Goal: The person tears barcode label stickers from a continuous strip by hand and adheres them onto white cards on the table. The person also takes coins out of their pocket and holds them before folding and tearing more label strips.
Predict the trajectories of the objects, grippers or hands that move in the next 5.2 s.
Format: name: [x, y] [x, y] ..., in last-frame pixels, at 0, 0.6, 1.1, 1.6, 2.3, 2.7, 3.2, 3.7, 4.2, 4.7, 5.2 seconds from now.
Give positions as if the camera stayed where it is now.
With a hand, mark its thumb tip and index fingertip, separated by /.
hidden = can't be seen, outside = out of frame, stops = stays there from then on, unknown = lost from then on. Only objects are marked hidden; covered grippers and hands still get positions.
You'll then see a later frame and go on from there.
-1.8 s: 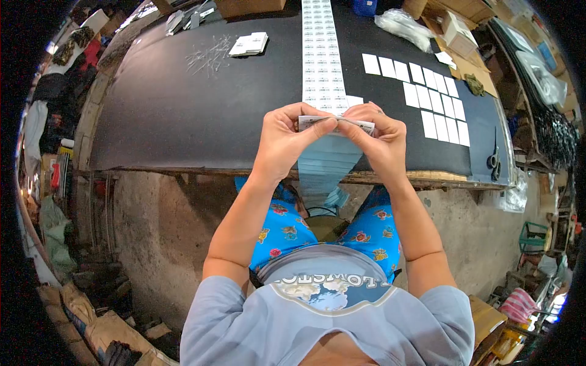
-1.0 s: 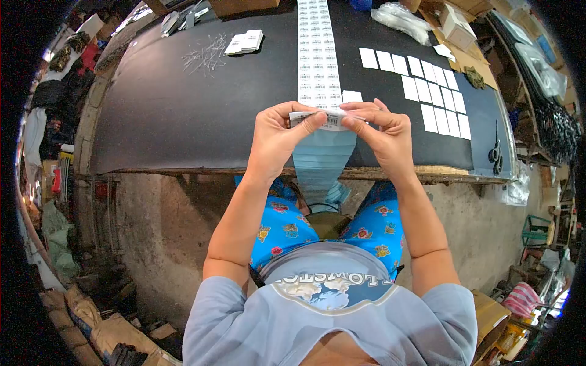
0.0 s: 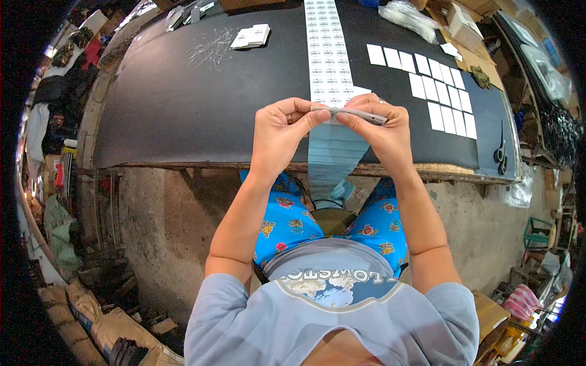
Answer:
long barcode label strip with blue backing: [331, 89] [333, 86] [333, 87] [335, 90] [338, 90] [333, 90] [330, 83] [327, 119] [326, 118] [323, 120] [316, 121]
white card: [436, 116] [436, 116] [436, 116] [436, 116] [436, 116] [436, 116] [436, 116] [436, 116] [436, 116] [428, 121] [392, 131]
barcode label sticker: hidden hidden [367, 125] [370, 127] [375, 120] [371, 124] [383, 133] [439, 118] [437, 117] [420, 123] [390, 132]
barcode label sticker: hidden [339, 115] hidden hidden [356, 123] [352, 122] [343, 116] [314, 158] [311, 160] [305, 158] [305, 157]
barcode label sticker: hidden [313, 117] [321, 119] [323, 122] [330, 123] [327, 123] [319, 118] [293, 155] [292, 155] [287, 156] [287, 156]
left hand: [326, 113]/[323, 109] [331, 113]/[330, 105] [348, 122]/[350, 114] [359, 129]/[360, 116] [361, 140]/[361, 111] [357, 144]/[357, 110] [348, 136]/[346, 103] [316, 167]/[315, 144] [313, 166]/[312, 146] [309, 167]/[306, 131] [309, 165]/[303, 133]
right hand: [340, 122]/[342, 114] [349, 122]/[349, 114] [376, 123]/[376, 114] [385, 125]/[382, 122] [386, 127]/[381, 123] [386, 132]/[381, 127] [402, 143]/[398, 135] [441, 115]/[439, 111] [439, 113]/[438, 110] [423, 119]/[422, 115] [393, 135]/[393, 125]

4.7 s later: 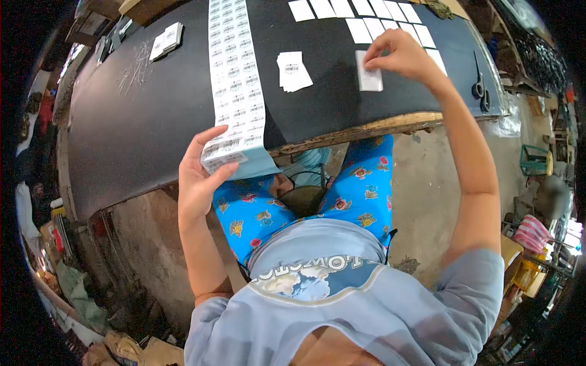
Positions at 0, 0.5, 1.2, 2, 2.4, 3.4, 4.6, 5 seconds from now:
long barcode label strip with blue backing: [240, 110] [233, 114] [238, 107] [236, 100] [226, 104] [221, 105] [229, 101] [226, 100]
white card: [369, 71] [333, 93] stops
barcode label sticker: [370, 72] [334, 93] stops
barcode label sticker: [233, 159] [234, 158] [238, 152] [239, 142] [231, 137] [244, 135] [262, 127] [256, 126]
barcode label sticker: [212, 165] [214, 164] [217, 159] [216, 152] [210, 149] [223, 146] [247, 132] [242, 131]
left hand: [239, 168]/[226, 129] [239, 165]/[224, 132] [241, 158]/[232, 136] [241, 151]/[229, 131] [233, 144]/[223, 129] [244, 142]/[238, 125] [265, 134]/[264, 121] [263, 132]/[261, 118]
right hand: [370, 67]/[369, 64] [337, 96]/[334, 85] [346, 120]/[327, 88] [345, 129]/[324, 100] [487, 87]/[492, 72] [320, 111]/[323, 82] [272, 130]/[268, 123] [272, 127]/[270, 125]

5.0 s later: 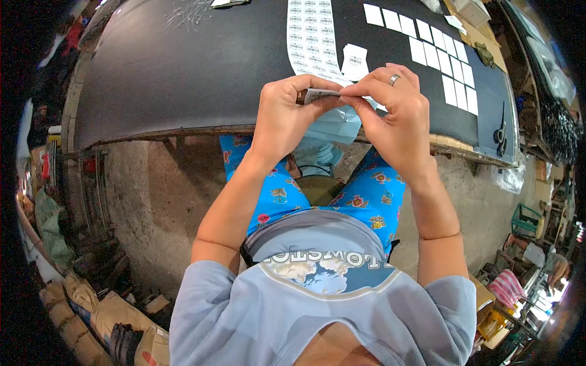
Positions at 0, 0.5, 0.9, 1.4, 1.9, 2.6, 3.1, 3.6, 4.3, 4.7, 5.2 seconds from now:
long barcode label strip with blue backing: [314, 59] [313, 58] [314, 54] [311, 52] [308, 50] [303, 55] [312, 48] [298, 41] [299, 46] stops
barcode label sticker: [333, 93] [338, 92] [341, 91] [346, 90] [348, 98] [433, 132] [449, 129] stops
barcode label sticker: [314, 94] hidden hidden hidden [320, 91] [292, 109] [276, 119] [251, 113] stops
left hand: [335, 102]/[336, 89] [338, 98]/[339, 89] [336, 83]/[338, 82] [334, 80]/[339, 74] [332, 75]/[335, 68] [235, 84]/[259, 96] [273, 93]/[282, 102] [237, 91]/[257, 91] [225, 83]/[258, 97] stops
right hand: [352, 99]/[354, 95] [358, 92]/[356, 91] [357, 93]/[353, 91] [362, 97]/[354, 93] [362, 116]/[354, 107] [438, 132]/[435, 127] [451, 129]/[453, 128] stops

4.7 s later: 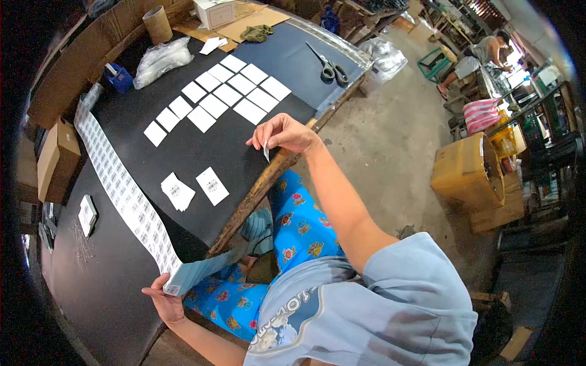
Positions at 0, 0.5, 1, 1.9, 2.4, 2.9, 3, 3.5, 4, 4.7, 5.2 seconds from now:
long barcode label strip with blue backing: [144, 221] [144, 220] [144, 221] [149, 238] [147, 231] [149, 231] [149, 231] [149, 231] [151, 229] [150, 235] [148, 245]
white card: [155, 134] [155, 134] [155, 134] [155, 134] [155, 134] [155, 134] [155, 134] [155, 134] [154, 140] [205, 189] [203, 192]
barcode label sticker: [266, 153] [268, 154] [268, 154] [164, 139] [152, 134] [152, 134] [152, 134] [153, 134] [152, 142] [207, 189] [206, 191]
right hand: [269, 149]/[268, 146] [269, 150]/[269, 146] [270, 149]/[270, 147] [164, 130]/[164, 127] [150, 131]/[149, 129] [151, 132]/[150, 129] [151, 132]/[150, 129] [151, 132]/[150, 129] [152, 137]/[151, 135] [208, 184]/[205, 182] [210, 189]/[203, 182]

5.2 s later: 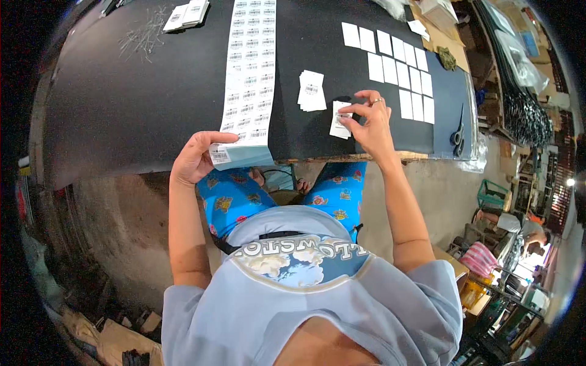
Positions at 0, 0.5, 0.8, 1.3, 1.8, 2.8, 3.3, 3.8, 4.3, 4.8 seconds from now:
long barcode label strip with blue backing: [247, 102] [251, 104] [250, 104] [251, 103] [251, 102] [266, 90] [272, 87] [268, 84] [265, 80] [261, 78]
barcode label sticker: [220, 156] [220, 155] [220, 155] [220, 155] [220, 155] [255, 139] [269, 128] [265, 129] [260, 123] [266, 121]
right hand: [343, 122]/[345, 113] [338, 131]/[361, 102] [318, 141]/[345, 112] [315, 144]/[336, 112] [315, 148]/[342, 113] [351, 134]/[361, 111] [300, 139]/[302, 116] [282, 133]/[270, 121] [286, 130]/[276, 124] [287, 139]/[275, 131]

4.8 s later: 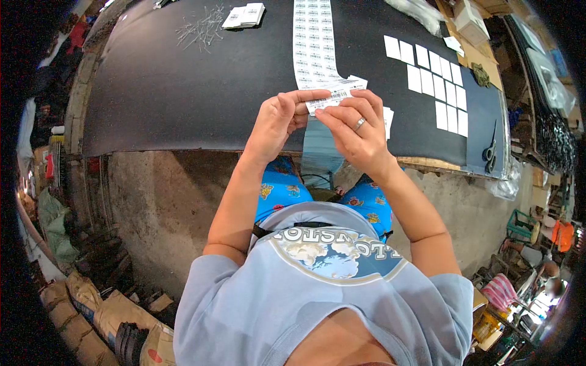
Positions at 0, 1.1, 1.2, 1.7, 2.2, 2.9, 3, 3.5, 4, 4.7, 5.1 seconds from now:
long barcode label strip with blue backing: [316, 70] [315, 87] [317, 85] [317, 86] [318, 86] [316, 91] stops
white card: [414, 79] [414, 79] [414, 79] [414, 79] [414, 79] [400, 110] [390, 118] [382, 120] stops
barcode label sticker: [318, 106] [429, 85] [426, 82] [417, 79] [416, 78] [401, 111] [390, 118] [383, 121] stops
left hand: [286, 95]/[323, 96] [296, 119]/[302, 124] stops
right hand: [334, 125]/[325, 115] [428, 84]/[428, 80] [426, 81]/[426, 76] [419, 78]/[417, 73] [416, 77]/[416, 73] [403, 108]/[403, 104] [392, 118]/[392, 114] [385, 120]/[384, 115] [387, 124]/[385, 112] [365, 134]/[384, 112] unknown

